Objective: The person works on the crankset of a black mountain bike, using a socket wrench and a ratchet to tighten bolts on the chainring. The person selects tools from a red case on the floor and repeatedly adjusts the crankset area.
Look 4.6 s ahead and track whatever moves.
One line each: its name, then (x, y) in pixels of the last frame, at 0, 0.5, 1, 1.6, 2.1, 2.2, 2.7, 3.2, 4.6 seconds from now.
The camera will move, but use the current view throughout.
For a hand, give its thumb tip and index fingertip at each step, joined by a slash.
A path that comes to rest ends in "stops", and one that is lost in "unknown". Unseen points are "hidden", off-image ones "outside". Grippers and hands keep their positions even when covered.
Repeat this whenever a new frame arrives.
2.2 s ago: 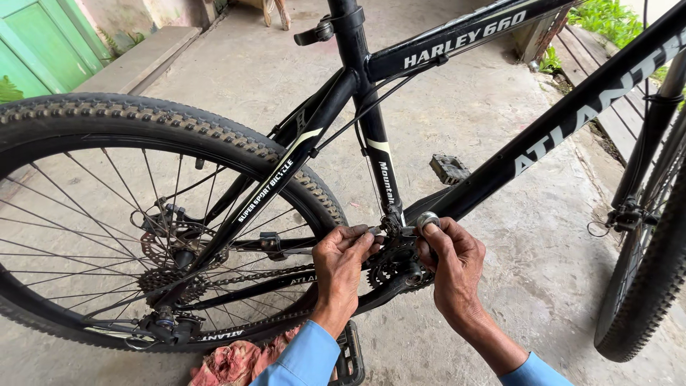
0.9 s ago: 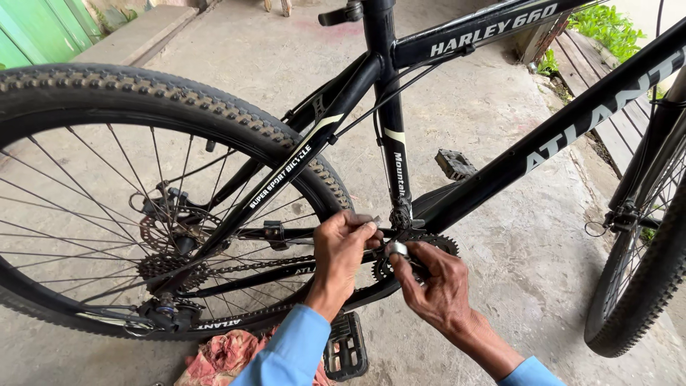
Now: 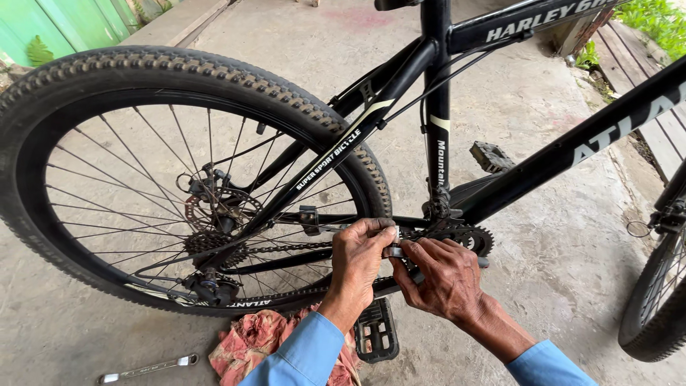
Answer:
ratchet wrench with dark handle: (405, 254) (396, 253) (387, 258) (369, 254) (378, 235) (385, 232) (404, 235) (422, 237) (410, 240)
small metal socket: (396, 234) (381, 240) (372, 246) (364, 241) hidden hidden hidden (415, 215) (415, 212)
left hand: (394, 230)/(395, 227) (378, 234)/(379, 233) (370, 241)/(366, 241) (367, 235)/(363, 232) (365, 218)/(361, 216) (371, 213)/(368, 214) (411, 211)/(407, 209) (416, 209)/(414, 215) (416, 213)/(412, 215)
right hand: (396, 263)/(402, 247) (387, 262)/(395, 254) (379, 268)/(383, 256) (365, 261)/(375, 258) (388, 246)/(384, 235) (390, 243)/(389, 233) (402, 255)/(408, 241) (421, 247)/(432, 254) (406, 246)/(415, 239)

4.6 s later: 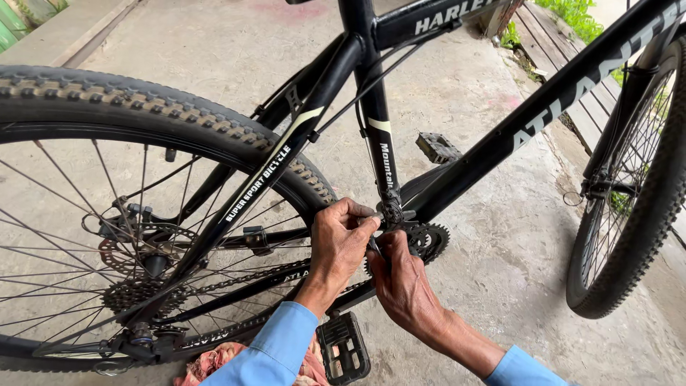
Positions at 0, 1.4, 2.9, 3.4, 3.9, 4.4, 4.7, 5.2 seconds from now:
left hand: (378, 218)/(374, 221) (363, 238)/(373, 215) (360, 235)/(367, 218) (359, 232)/(369, 211) (365, 239)/(371, 210) (360, 234)/(368, 212) (360, 232)/(369, 211) (375, 227)/(368, 212)
right hand: (372, 255)/(381, 246) (380, 257)/(380, 277) (378, 259)/(384, 282) (381, 259)/(384, 279) (380, 253)/(379, 270) (379, 249)/(379, 277) (382, 249)/(379, 274) (385, 242)/(377, 261)

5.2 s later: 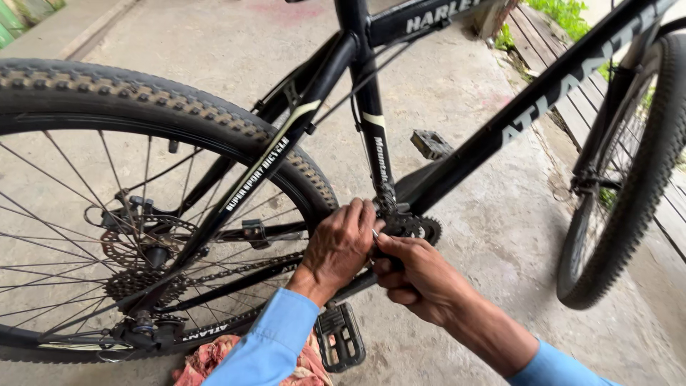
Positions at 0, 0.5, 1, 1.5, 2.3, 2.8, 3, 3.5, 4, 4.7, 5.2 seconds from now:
ratchet wrench with dark handle: (376, 235) (378, 253) (380, 254) (381, 245) (377, 247) (377, 245) (378, 260) (378, 244) (376, 261) (384, 267) (401, 297)
left hand: (372, 222)/(366, 207) (365, 225)/(365, 205) (370, 209)/(367, 204) (375, 211)/(368, 211) (376, 207)/(370, 212) (374, 205)/(368, 214) (371, 202)/(365, 217) (374, 205)/(366, 223) (368, 210)/(367, 216) (374, 202)/(371, 213) (374, 191)/(373, 196)
right hand: (382, 235)/(374, 254) (376, 254)/(377, 270) (379, 252)/(378, 269) (375, 256)/(382, 266) (371, 255)/(379, 269) (368, 260)/(383, 273) (374, 253)/(375, 270) (373, 260)/(388, 270) (368, 266)/(382, 285) (382, 274)/(389, 285) (409, 306)/(413, 314)

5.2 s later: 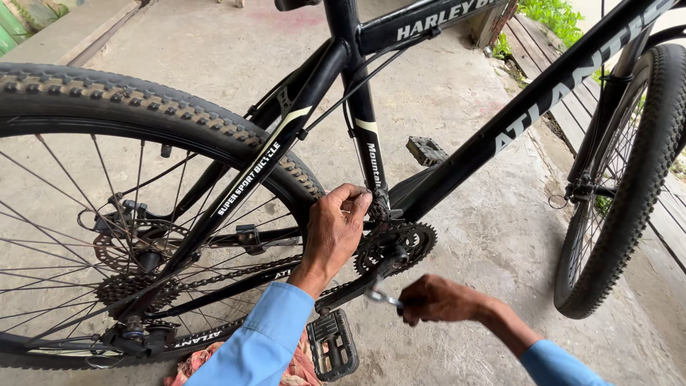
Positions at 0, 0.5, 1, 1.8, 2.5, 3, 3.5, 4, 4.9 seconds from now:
ratchet wrench with dark handle: (394, 302) (378, 355) hidden hidden outside stops
left hand: (367, 196)/(367, 201) (367, 201)/(368, 204) (366, 203)/(370, 209) (365, 208)/(365, 206) (367, 215)/(371, 217) (357, 203)/(364, 204) (364, 204)/(367, 207) (363, 203)/(367, 208) (350, 199)/(358, 203)
right hand: (402, 311)/(407, 319) (386, 357)/(388, 360) (393, 315)/(387, 312) (389, 209)/(388, 203) (386, 219)/(388, 213) (383, 202)/(384, 194) (387, 196)/(390, 195) (386, 200)/(384, 193) (382, 210)/(377, 200)

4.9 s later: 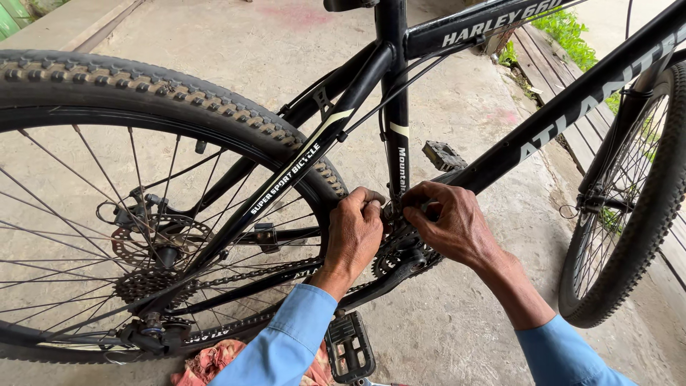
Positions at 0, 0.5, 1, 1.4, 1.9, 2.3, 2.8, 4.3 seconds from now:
left hand: (376, 200)/(382, 204) (381, 210)/(389, 209) (384, 214)/(390, 213) (389, 218)/(387, 221) (386, 216)/(386, 230) (389, 219)/(388, 224) (399, 207)/(397, 211) (391, 208)/(394, 195)
right hand: (410, 212)/(403, 202) (403, 222)/(396, 213) (402, 221)/(402, 213) (409, 225)/(411, 187) (409, 221)/(408, 189) (410, 218)/(408, 189) (419, 211)/(413, 177) (426, 215)/(412, 208)

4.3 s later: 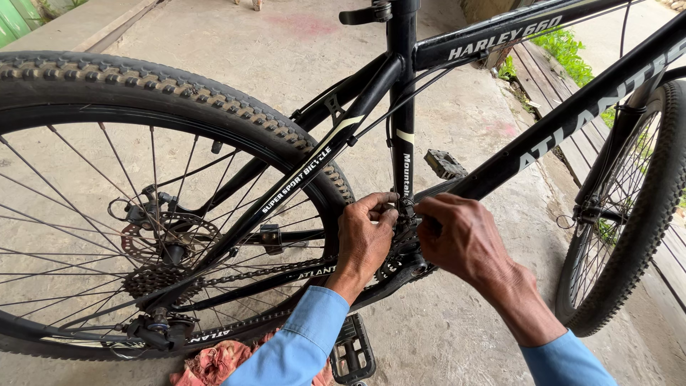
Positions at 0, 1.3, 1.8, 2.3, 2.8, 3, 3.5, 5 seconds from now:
left hand: (395, 212)/(398, 200) (388, 208)/(388, 210) (384, 212)/(383, 226) (367, 209)/(368, 224) (373, 215)/(368, 185) (388, 232)/(390, 194) (390, 217)/(394, 207) (397, 217)/(391, 214)
right hand: (429, 219)/(415, 212) (422, 211)/(419, 202) (411, 207)/(409, 189) (414, 208)/(409, 189) (412, 211)/(409, 210) (414, 197)/(408, 207) (418, 191)/(411, 193) (416, 199)/(411, 180)

